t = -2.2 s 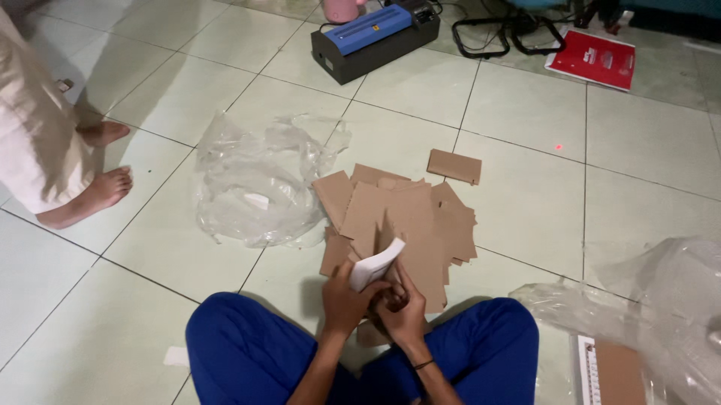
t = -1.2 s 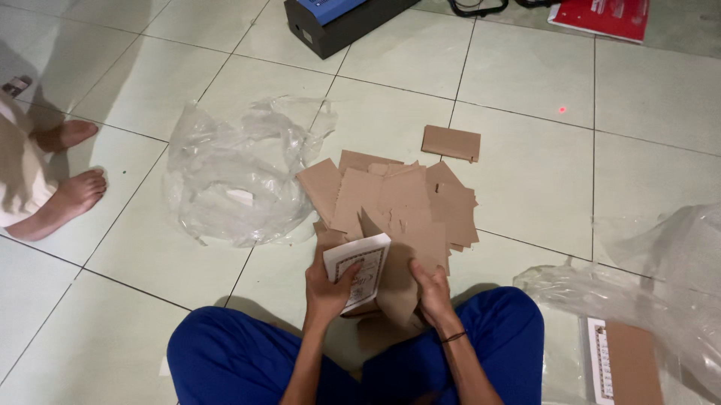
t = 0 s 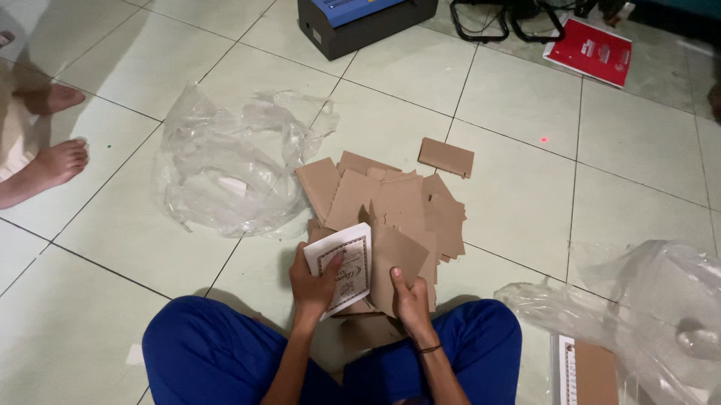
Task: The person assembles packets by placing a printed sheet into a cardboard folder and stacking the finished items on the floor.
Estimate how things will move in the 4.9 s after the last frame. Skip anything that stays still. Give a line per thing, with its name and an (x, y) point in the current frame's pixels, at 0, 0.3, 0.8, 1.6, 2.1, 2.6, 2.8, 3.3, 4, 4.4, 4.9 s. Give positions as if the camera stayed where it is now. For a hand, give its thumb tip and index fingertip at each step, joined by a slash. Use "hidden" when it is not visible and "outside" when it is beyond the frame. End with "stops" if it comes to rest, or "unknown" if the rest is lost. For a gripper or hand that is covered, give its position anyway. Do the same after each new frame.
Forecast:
white booklet with ornate border: (341, 268) (341, 269) (336, 266) (330, 265) (322, 260) (312, 254) (301, 251) (329, 254) (477, 393) outside outside
brown cardboard sheet: (399, 268) (397, 268) (393, 259) (411, 255) (406, 246) (420, 240) stops
left hand: (340, 261)/(323, 265) (338, 260)/(324, 266) (335, 259)/(317, 264) (332, 257)/(315, 252) (323, 253)/(305, 249) (306, 249)/(286, 249) (286, 247)/(271, 248) (308, 256)/(299, 255) (460, 380)/(467, 358) outside outside
right hand: (397, 275)/(391, 273) (396, 273)/(390, 279) (388, 277)/(390, 286) (404, 272)/(403, 267) (396, 275)/(396, 287) (413, 265)/(407, 282) (411, 266)/(410, 290) (362, 292)/(352, 295) outside outside outside

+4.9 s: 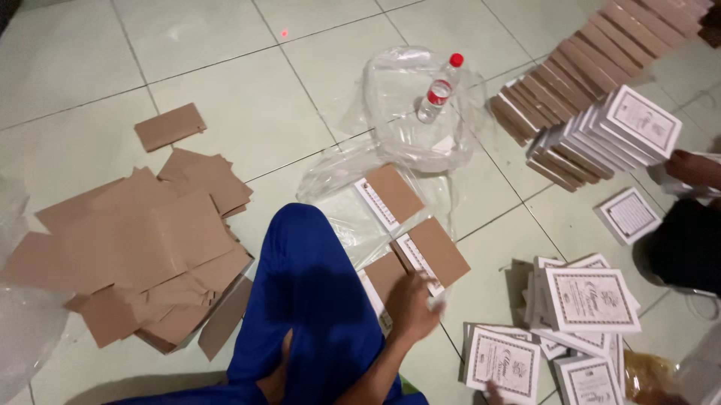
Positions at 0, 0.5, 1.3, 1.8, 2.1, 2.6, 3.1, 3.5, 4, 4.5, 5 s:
white booklet with ornate border: (382, 288) (392, 291) hidden hidden (295, 229) (153, 299) (158, 306) (176, 279) (155, 294) (129, 314) (140, 305)
brown cardboard sheet: hidden hidden hidden hidden hidden hidden hidden hidden hidden (159, 303) (182, 281)
brown cardboard sheet: (389, 280) (396, 287) hidden hidden (291, 239) (141, 313) (139, 308) (112, 312) hidden hidden hidden
left hand: (441, 306)/(438, 290) (394, 287)/(381, 264) (404, 284)/(384, 261) unknown
right hand: (486, 380)/(512, 362) (408, 322)/(430, 308) (412, 285)/(407, 263) unknown

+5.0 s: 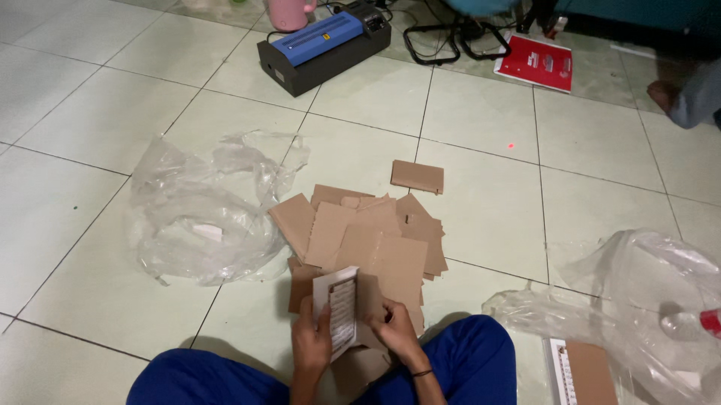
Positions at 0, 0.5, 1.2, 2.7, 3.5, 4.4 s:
brown cardboard sheet: (370, 313) (382, 319) (384, 319) (376, 302) (378, 304) (383, 308)
left hand: (326, 313)/(324, 312) (335, 311)/(313, 290) (335, 312)/(325, 306) (320, 307)/(311, 298) (323, 310)/(313, 301) (330, 310)/(321, 306)
right hand: (367, 321)/(369, 323) (382, 307)/(393, 324) (387, 304)/(380, 305) (381, 312)/(395, 331) (384, 312)/(380, 319) (384, 306)/(379, 311)

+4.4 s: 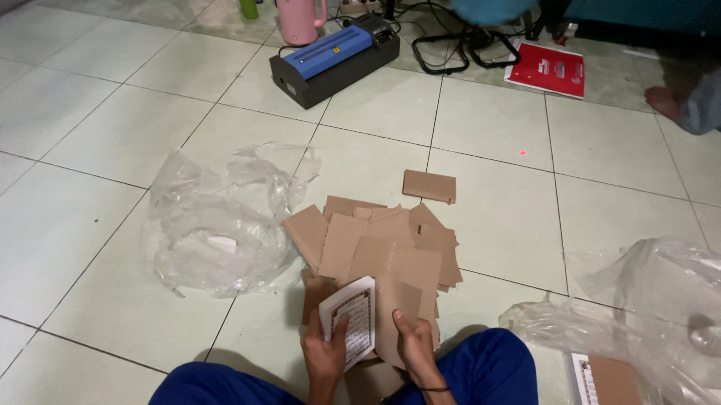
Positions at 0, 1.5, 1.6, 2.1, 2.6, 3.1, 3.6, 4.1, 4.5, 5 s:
white booklet with ornate border: (348, 322) (335, 321) (335, 320) (334, 318) (337, 320) (343, 317) (374, 321) (364, 326) (357, 322) (357, 321)
brown cardboard sheet: (398, 321) (406, 295) (407, 294) (417, 295) (402, 301) (414, 282) stops
brown cardboard sheet: hidden hidden hidden hidden hidden hidden (392, 319) (379, 327) (373, 318) (387, 320)
left hand: (344, 323)/(335, 319) (320, 319)/(311, 315) (320, 320)/(311, 314) (314, 319)/(304, 311) (322, 322)/(313, 320) (333, 325)/(328, 322) (352, 342)/(349, 315) (363, 325)/(358, 314) (350, 324)/(353, 318) (347, 323)/(346, 313)
right hand: (398, 318)/(393, 323) (402, 313)/(398, 323) (402, 314)/(397, 323) (417, 310)/(420, 320) (421, 312)/(436, 295) (401, 321)/(383, 343) (415, 342)/(396, 319) (378, 334)/(389, 312) (354, 358)/(385, 304) (386, 343)/(388, 308)

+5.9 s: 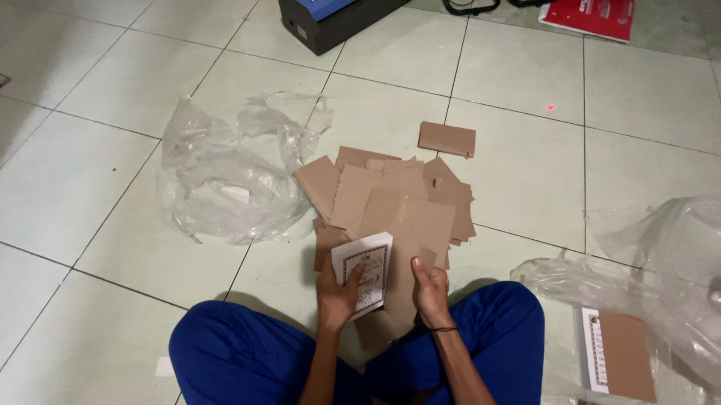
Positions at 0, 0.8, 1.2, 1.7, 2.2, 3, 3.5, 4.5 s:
white booklet with ornate border: (363, 275) (358, 277) (356, 275) (350, 269) (347, 269) (345, 268) stops
brown cardboard sheet: (404, 287) (406, 280) (406, 280) (405, 263) (406, 263) (410, 258) (406, 253) (409, 251)
left hand: (360, 274)/(349, 258) (355, 270)/(344, 262) (353, 272)/(340, 261) (347, 271)/(333, 261) (344, 271)/(331, 260) (342, 273)/(325, 260) (339, 274)/(325, 263) (336, 273)/(320, 262)
right hand: (417, 261)/(416, 285) (421, 261)/(412, 271) (417, 260)/(420, 272) (403, 272)/(409, 298) (408, 271)/(410, 294) (411, 261)/(409, 275) (405, 270)/(408, 289) (411, 264)/(409, 281)

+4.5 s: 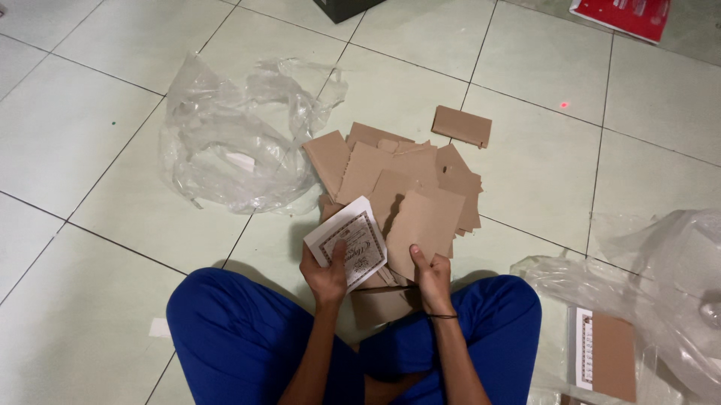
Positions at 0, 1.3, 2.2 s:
white booklet with ornate border: (347, 243) (320, 239) (374, 251)
left hand: (342, 250)/(327, 237) (302, 242)/(295, 235) (354, 255)/(344, 251)
right hand: (418, 248)/(415, 264) (414, 257)/(416, 271) (392, 284)/(391, 269)

